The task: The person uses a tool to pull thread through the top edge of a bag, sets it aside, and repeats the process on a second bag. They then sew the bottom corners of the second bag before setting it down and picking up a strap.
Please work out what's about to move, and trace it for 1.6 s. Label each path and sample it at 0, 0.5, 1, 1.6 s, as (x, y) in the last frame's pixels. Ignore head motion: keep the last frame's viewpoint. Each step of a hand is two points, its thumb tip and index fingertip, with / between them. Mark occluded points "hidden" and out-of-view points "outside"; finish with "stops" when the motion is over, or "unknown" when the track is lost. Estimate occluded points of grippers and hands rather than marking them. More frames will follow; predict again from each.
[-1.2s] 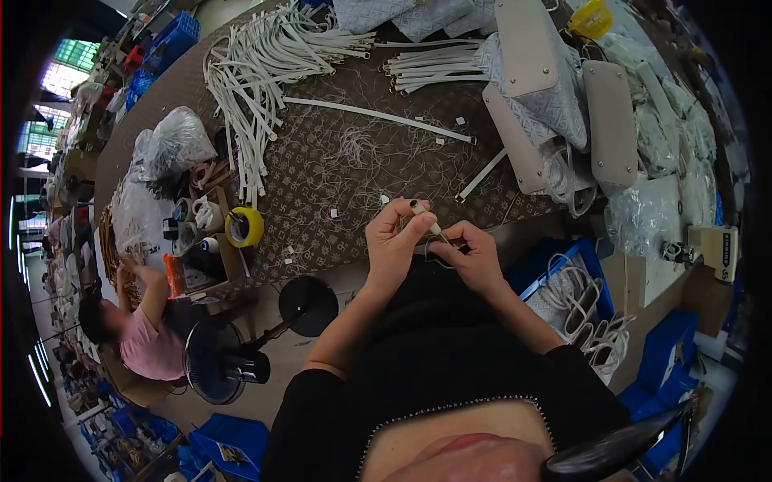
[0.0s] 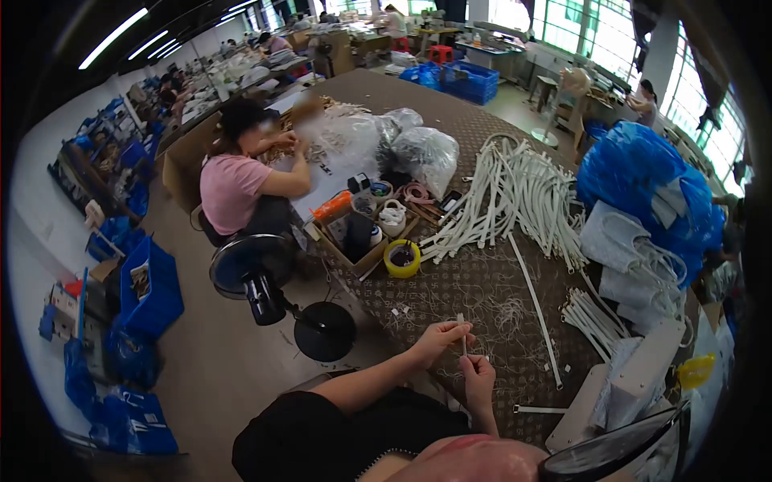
small white stick-shaped tool: (462, 331) (440, 313) (492, 311) (503, 333)
left hand: (463, 327)/(471, 328) (441, 320)/(443, 320) (427, 350)/(430, 349) (534, 396)/(538, 396)
right hand: (462, 359)/(461, 361) (446, 335)/(446, 338) (471, 316)/(478, 318) outside

